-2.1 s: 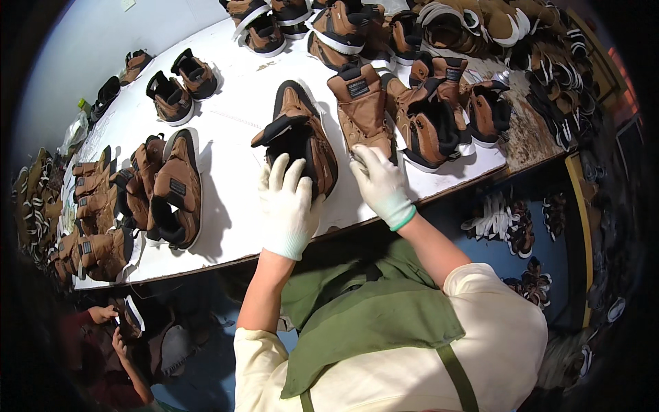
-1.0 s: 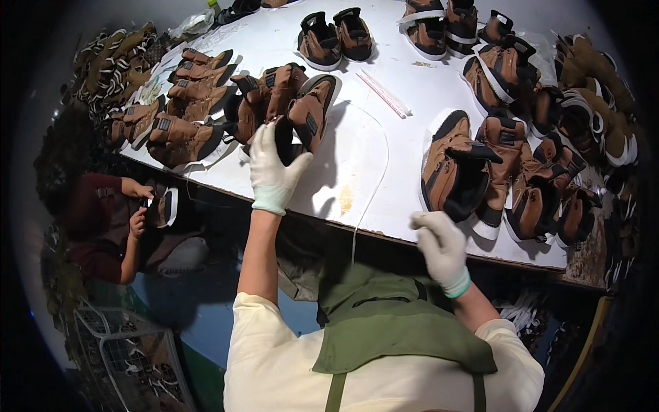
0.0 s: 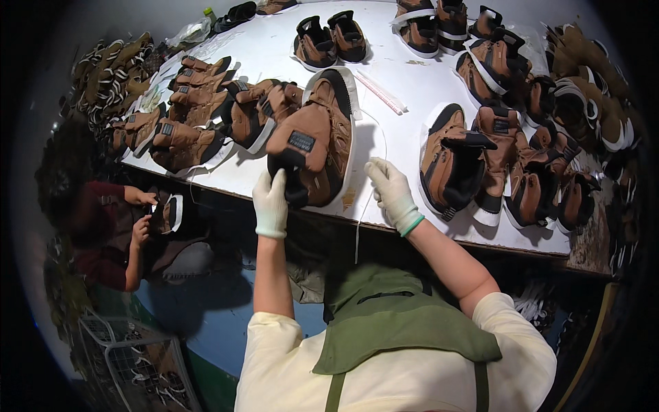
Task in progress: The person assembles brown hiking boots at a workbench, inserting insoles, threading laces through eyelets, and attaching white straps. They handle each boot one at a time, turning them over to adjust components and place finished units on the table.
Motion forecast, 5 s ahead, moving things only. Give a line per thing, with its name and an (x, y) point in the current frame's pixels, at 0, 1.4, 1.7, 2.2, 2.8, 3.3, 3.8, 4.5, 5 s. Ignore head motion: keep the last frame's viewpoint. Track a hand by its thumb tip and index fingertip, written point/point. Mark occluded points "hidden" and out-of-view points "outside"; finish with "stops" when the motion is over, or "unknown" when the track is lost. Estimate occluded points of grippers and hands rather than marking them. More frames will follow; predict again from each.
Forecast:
brown hiking boot with white strip on sole: (314, 142) (406, 151) (396, 155) (377, 174) (377, 176) (362, 156) (355, 145) stops
brown hiking boot with blue insole: (451, 162) (451, 162) (451, 162) (451, 162) (451, 162) (451, 162) (451, 162) (445, 161) (438, 170)
brown hiking boot with loose white strip: (283, 103) (305, 127) (299, 114) stops
left hand: (281, 171)/(284, 165) (327, 160)/(312, 147) (314, 177)/(308, 168) (345, 191)/(342, 167) (344, 170)/(340, 154) (334, 145)/(329, 134) (365, 152)/(362, 135) (444, 121)/(445, 116) (430, 115)/(436, 121)
right hand: (366, 165)/(367, 162) (444, 177)/(434, 156) (430, 175)/(425, 154) (414, 168)/(400, 159) (404, 169)/(394, 173) (429, 215)/(423, 210) (468, 206)/(467, 195) (465, 127)/(464, 121) (459, 118)/(454, 134)

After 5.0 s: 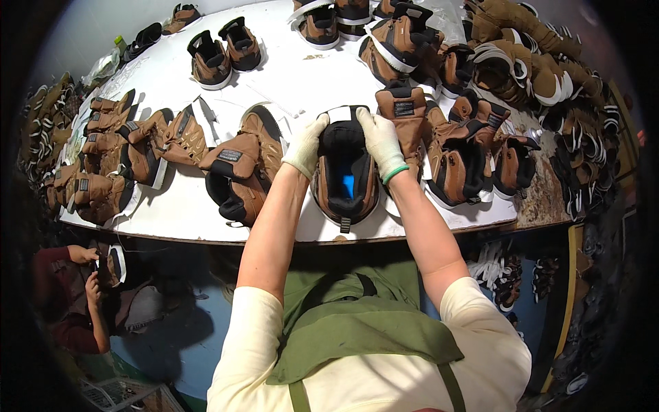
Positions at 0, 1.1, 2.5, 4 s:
brown hiking boot with blue insole: (346, 168) (345, 166) (338, 169) (470, 172)
brown hiking boot with black toe: (404, 129) (398, 151) (400, 151) (396, 146)
left hand: (326, 113)/(334, 117) (333, 127)/(333, 120) (301, 128)/(305, 121) (407, 148)/(401, 130)
right hand: (359, 109)/(357, 126) (384, 93)/(395, 80) (408, 179)/(412, 175) (404, 182)/(406, 170)

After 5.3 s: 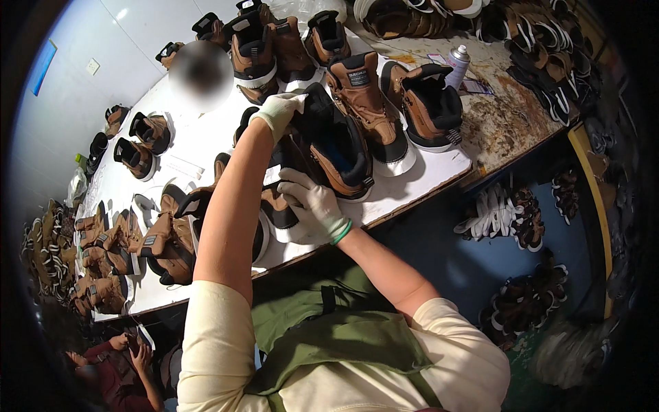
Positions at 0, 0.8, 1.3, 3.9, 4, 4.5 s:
brown hiking boot with blue insole: (211, 201) (211, 201) (211, 201) (253, 205) (247, 208) (192, 225)
brown hiking boot with black toe: (276, 175) (275, 174) (278, 175) (228, 186) stops
left hand: (304, 99)/(310, 100) (317, 107)/(308, 102) (313, 114)/(310, 108) (232, 270)/(208, 252) (193, 277)/(178, 267) (158, 264)/(138, 252)
right hand: (291, 198)/(284, 188) (290, 197)/(285, 187) (291, 199)/(283, 189) (225, 156)/(239, 150) (216, 156)/(229, 149) (173, 280)/(167, 260)

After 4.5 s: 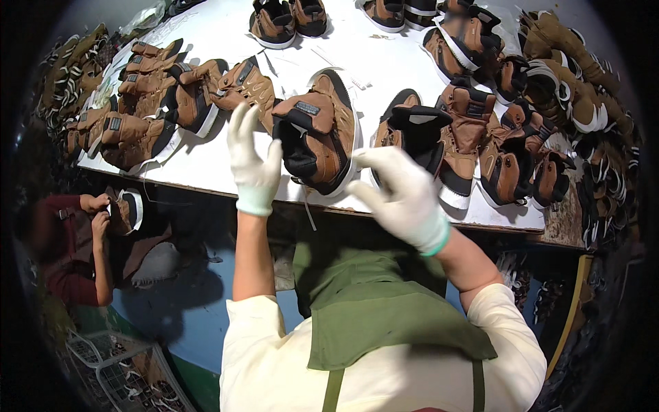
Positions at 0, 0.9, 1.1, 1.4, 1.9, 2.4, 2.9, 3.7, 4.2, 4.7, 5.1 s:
brown hiking boot with white strip on sole: (317, 134) (322, 142) (320, 145) (321, 146) (324, 142) (331, 145) (367, 131) (357, 129) (340, 130) (338, 142) (339, 128)
left hand: (272, 141)/(261, 111) (300, 90)/(313, 86) (298, 95)/(311, 93) (298, 95)/(311, 94) (300, 87)/(311, 90) (275, 127)/(277, 110) (319, 166)/(327, 152) (344, 167)/(335, 153) (331, 172)/(321, 155) (300, 159)/(321, 149) (289, 129)/(318, 115)
right hand: (355, 179)/(365, 150) (344, 159)/(347, 128) (342, 164)/(340, 131) (343, 165)/(337, 135) (338, 167)/(353, 130) (348, 155)/(359, 138) (407, 137)/(407, 114) (408, 144)/(398, 135) (394, 145)/(382, 139) (393, 135)/(382, 137) (387, 121)/(376, 116)

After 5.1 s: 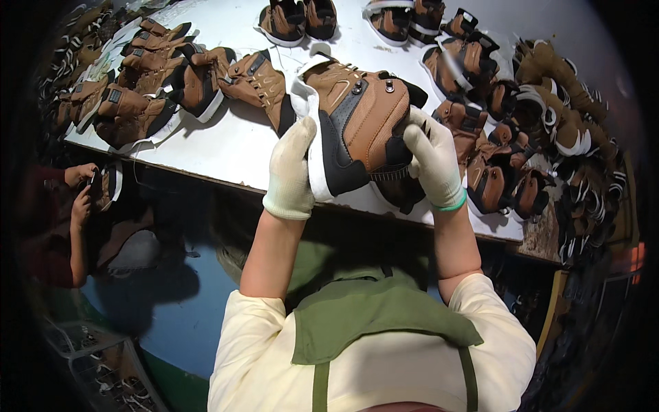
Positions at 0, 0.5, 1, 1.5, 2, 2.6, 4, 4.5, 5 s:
brown hiking boot with white strip on sole: (352, 126) (351, 105) (341, 97) (323, 92) (318, 110) (314, 127) (311, 144) (310, 142) (311, 148)
left hand: (306, 120)/(333, 112) (296, 90)/(332, 85) (300, 105)/(319, 96) (270, 120)/(290, 108) (275, 147)/(295, 132) (238, 170)/(245, 151) (278, 188)/(266, 169) (273, 179)/(263, 159) (271, 176)/(269, 165)
right hand: (402, 124)/(388, 119) (389, 78)/(380, 88) (364, 56)/(359, 70) (391, 64)/(372, 69) (352, 127)/(347, 144) (334, 148)/(335, 153) (341, 168)/(340, 167) (328, 196)/(329, 193) (330, 197)/(330, 193)

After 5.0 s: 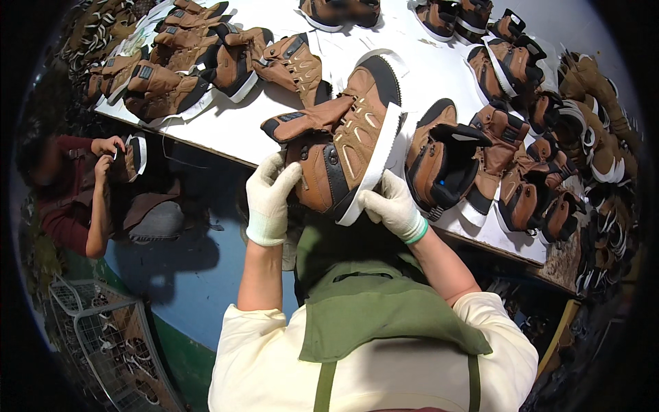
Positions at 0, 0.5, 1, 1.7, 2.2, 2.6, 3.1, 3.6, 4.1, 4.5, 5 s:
brown hiking boot with white strip on sole: (343, 141) (347, 139) (352, 136) (348, 153) (356, 161) (361, 166) (354, 168) (353, 169) stops
left hand: (297, 166)/(297, 154) (297, 173)/(298, 155) (302, 175)/(299, 152) (303, 158)/(293, 138) (396, 130)/(387, 127) (394, 131)/(389, 131) (387, 124)/(381, 127) (389, 123)/(384, 130) (391, 139)/(389, 139) (392, 137)/(392, 133) (389, 135)/(389, 131)
right hand: (357, 193)/(358, 189) (356, 203)/(357, 199) (359, 205)/(358, 199) (355, 198)/(357, 199) (345, 204)/(348, 196) (372, 225)/(375, 205) (368, 217)/(376, 222) (420, 211)/(404, 201) (434, 164)/(433, 142) (418, 157)/(422, 146) (411, 150)/(415, 146)

